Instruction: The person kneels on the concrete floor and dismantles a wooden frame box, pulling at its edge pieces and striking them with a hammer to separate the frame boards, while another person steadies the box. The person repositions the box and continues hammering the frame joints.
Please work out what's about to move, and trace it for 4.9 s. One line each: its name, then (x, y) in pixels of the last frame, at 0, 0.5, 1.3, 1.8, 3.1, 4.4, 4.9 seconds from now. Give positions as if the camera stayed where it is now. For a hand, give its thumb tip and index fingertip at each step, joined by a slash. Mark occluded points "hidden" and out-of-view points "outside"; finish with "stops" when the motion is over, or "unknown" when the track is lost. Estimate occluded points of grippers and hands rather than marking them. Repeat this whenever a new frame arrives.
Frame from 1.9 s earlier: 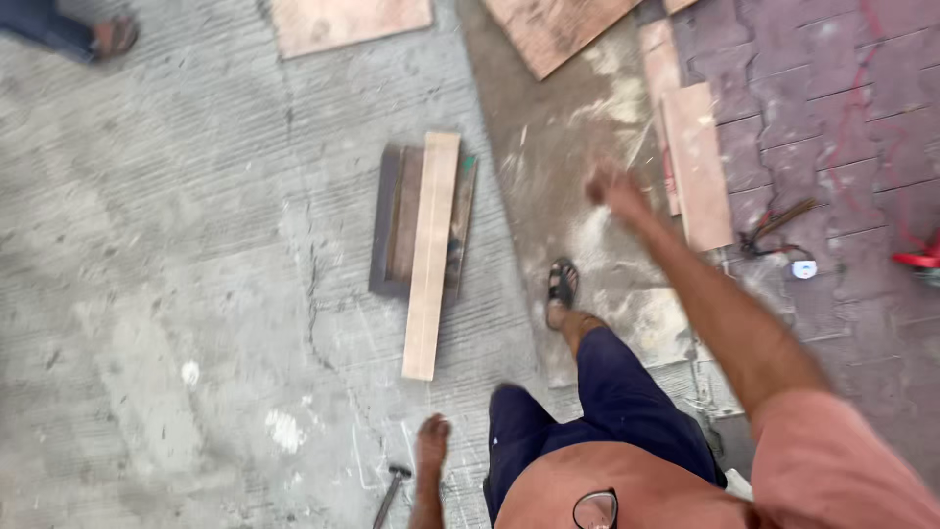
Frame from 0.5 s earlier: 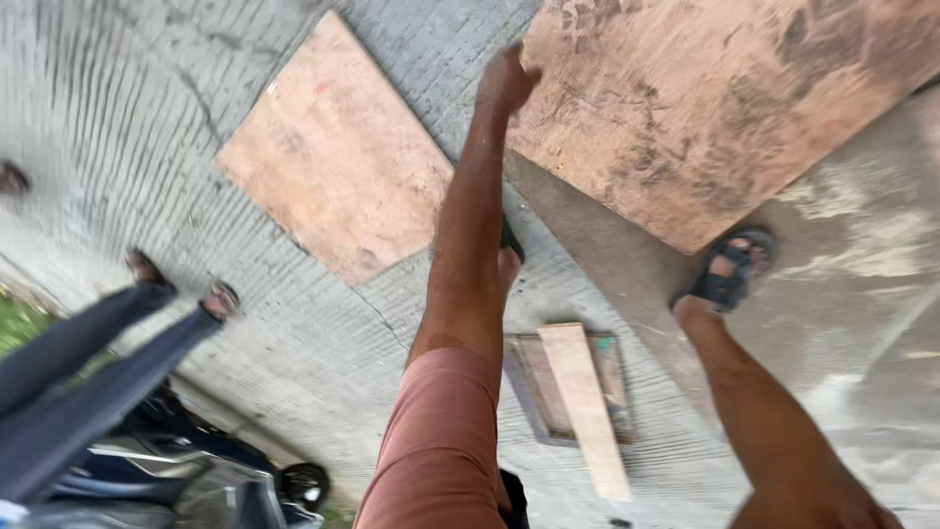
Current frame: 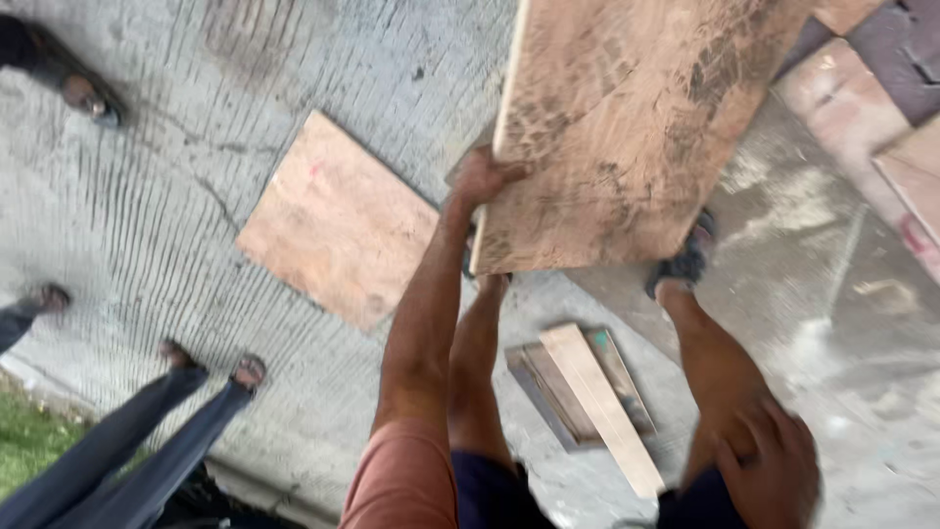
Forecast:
plywood sheet with green print: (624, 121) (723, 161) (637, 528) outside outside outside outside
large plywood panel with dark brown frame: (786, 250) (786, 250) (786, 250) (786, 250) (786, 250) hidden (857, 489)
left hand: (538, 162)/(515, 157) (670, 315)/(651, 296) outside outside outside outside outside
right hand: (720, 436)/(745, 409) (866, 472)/(874, 423) outside outside outside unknown

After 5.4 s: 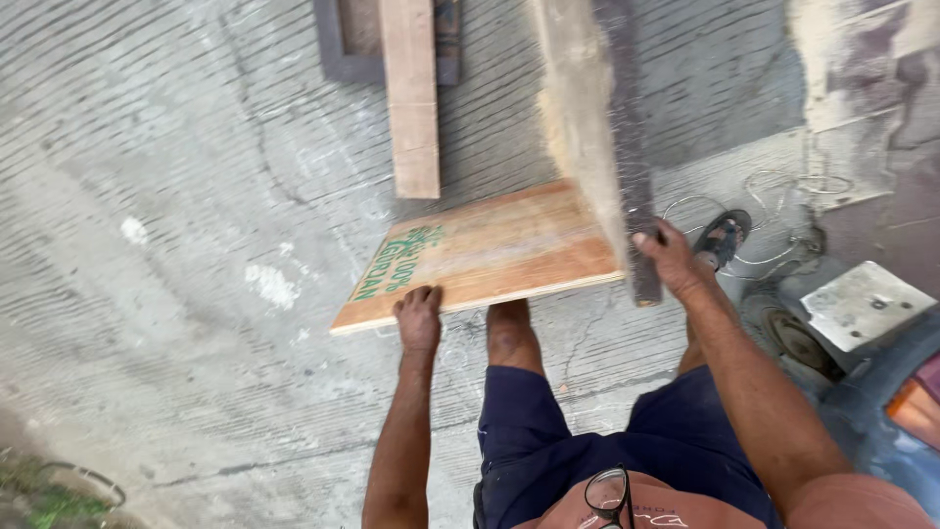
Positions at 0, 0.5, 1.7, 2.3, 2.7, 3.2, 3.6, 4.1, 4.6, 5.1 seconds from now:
plywood sheet with green print: (482, 256) (484, 257) (456, 250) (451, 255) (545, 280) stops
large plywood panel with dark brown frame: (599, 110) (600, 135) (609, 145) (552, 221) (467, 207) (374, 121) (384, 112) (280, 164) (342, 189) (377, 189)
left hand: (433, 302)/(438, 285) (431, 305)/(432, 284) (429, 280)/(426, 265) (450, 294)/(449, 270) (435, 285)/(444, 239) (419, 260)/(350, 212) (390, 270)/(353, 238) (254, 344)/(220, 281) (180, 299)/(192, 254) (222, 274)/(245, 252)
right hand: (634, 233)/(634, 214) (613, 260)/(625, 239) (646, 290)/(664, 264) (562, 360)/(608, 285) (464, 337)/(516, 273) (375, 339)/(413, 272) (464, 249)/(452, 231) (476, 193)/(472, 200) (542, 217)/(564, 214) (566, 238)/(591, 213)

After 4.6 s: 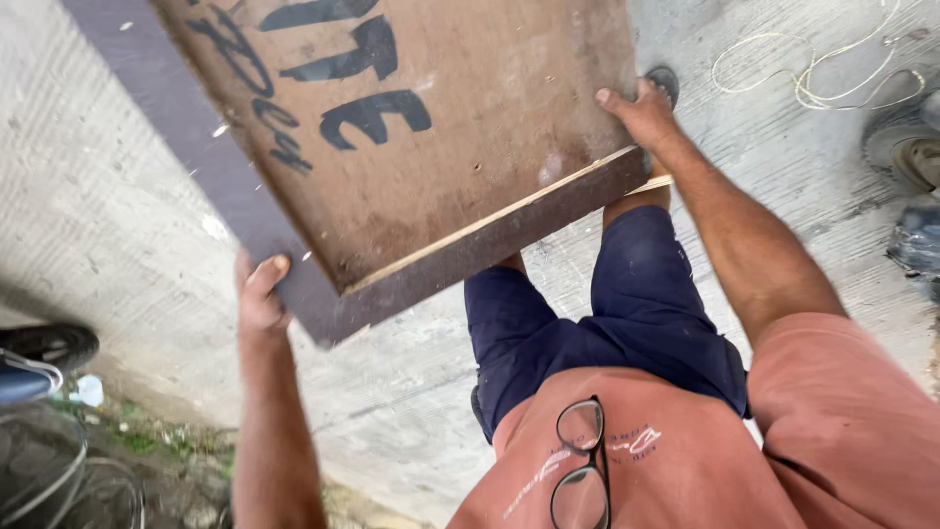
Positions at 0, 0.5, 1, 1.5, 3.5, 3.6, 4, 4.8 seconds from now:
large plywood panel with dark brown frame: (389, 125) (421, 117) outside (496, 110) (471, 56) (481, 94) (470, 115) (441, 70)
left hand: (281, 264)/(276, 223) (304, 238)/(316, 214) (321, 199)/(342, 185) (361, 241)/(369, 229) (262, 200)/(275, 175) (266, 219)/(278, 189) (286, 236)/(261, 192) (282, 213)/(275, 176)
right hand: (601, 101)/(624, 92) (633, 116)/(657, 80) (644, 117)/(663, 92) (670, 131)/(689, 117) outside unknown

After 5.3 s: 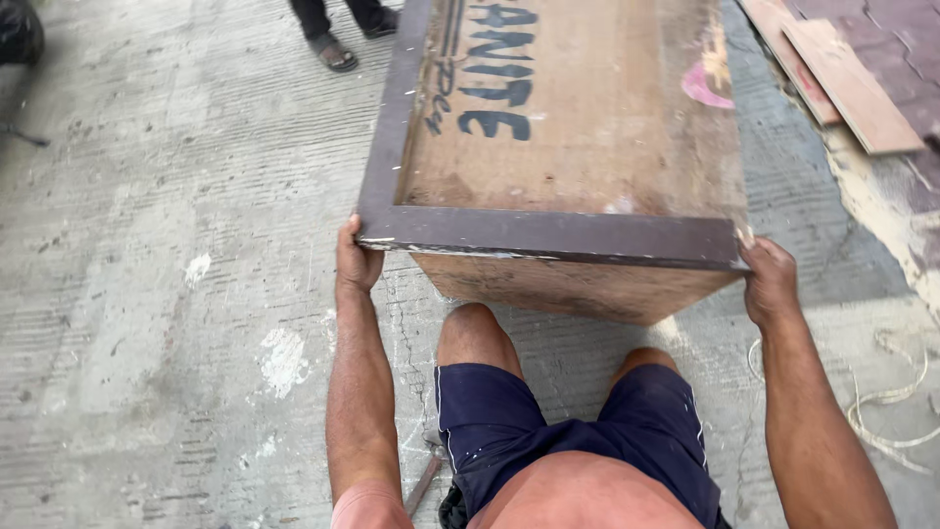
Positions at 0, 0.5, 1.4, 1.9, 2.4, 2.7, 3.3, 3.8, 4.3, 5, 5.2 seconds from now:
large plywood panel with dark brown frame: (558, 110) (566, 184) (576, 176) (577, 171) (580, 176) (584, 193) (584, 195) (574, 181) (569, 173) (585, 187) (585, 184)
left hand: (354, 211)/(377, 197) (376, 216)/(386, 188) (392, 217)/(395, 183) (392, 210)/(396, 185) (394, 203)/(391, 180) (385, 202)/(390, 183) (380, 208)/(387, 185) (380, 205)/(383, 185) (388, 226)/(395, 208) (395, 231)/(403, 210) (389, 233)/(404, 211)
right hand: (745, 233)/(733, 227) (763, 228)/(743, 220) (778, 241)/(743, 219) (786, 235)/(756, 217) (785, 227)/(777, 205) (797, 228)/(780, 204) (788, 231)/(774, 209) (786, 236)/(754, 206) (781, 222)/(755, 194) (785, 236)/(777, 212) (786, 237)/(777, 214)

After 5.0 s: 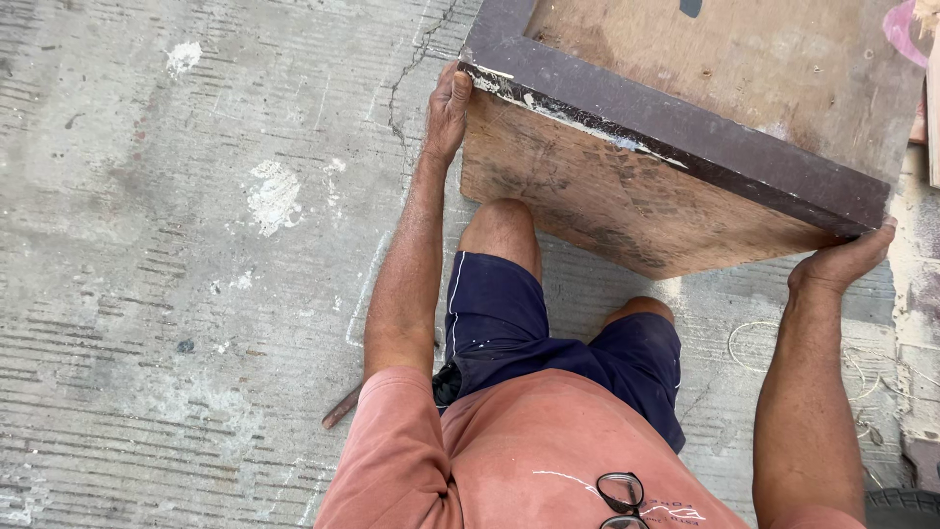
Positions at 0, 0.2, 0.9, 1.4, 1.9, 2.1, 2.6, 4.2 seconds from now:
large plywood panel with dark brown frame: (712, 85) (715, 81) (700, 93) (708, 101) (712, 99) (712, 113) (679, 93) (674, 101)
left hand: (466, 66)/(472, 46) (461, 65)/(476, 47) (426, 45)/(456, 39) (426, 36)/(434, 31) (476, 18)/(472, 21) (473, 14)/(484, 28) (443, 21)/(458, 15) (445, 29)/(438, 65)
right hand: (897, 212)/(888, 186) (898, 214)/(886, 188) (913, 237)/(887, 195) (924, 233)/(894, 190) (924, 216)/(906, 184) (933, 206)/(904, 176) (903, 251)/(871, 203) unknown

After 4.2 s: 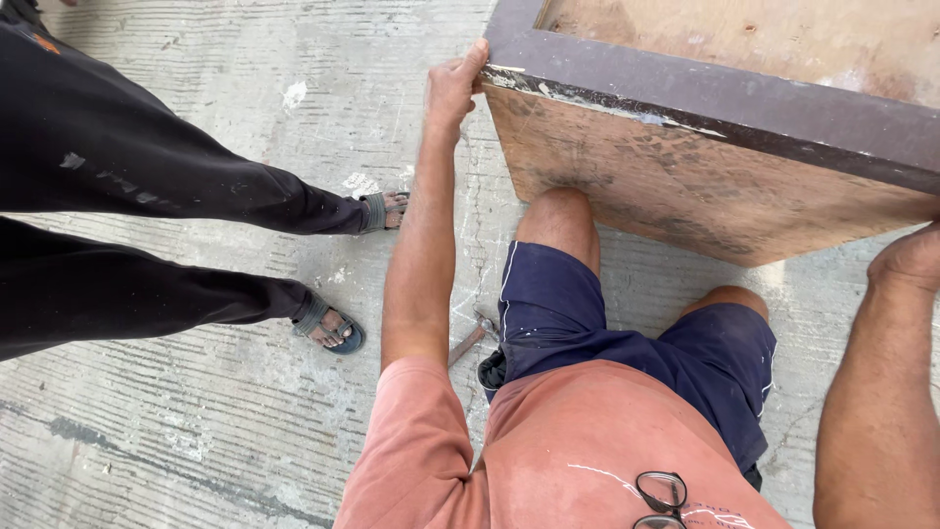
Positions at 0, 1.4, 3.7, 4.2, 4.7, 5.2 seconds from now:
large plywood panel with dark brown frame: (734, 62) outside (734, 77) (617, 67) (652, 24) outside
hammer with wooden handle: (464, 345) (464, 345) (464, 345) (464, 345) (458, 347) (505, 205)
left hand: (486, 37)/(487, 70) (433, 44)/(438, 67) (484, 63)/(484, 38) (477, 296)/(465, 285) (484, 338)/(483, 331) (544, 200)/(534, 189)

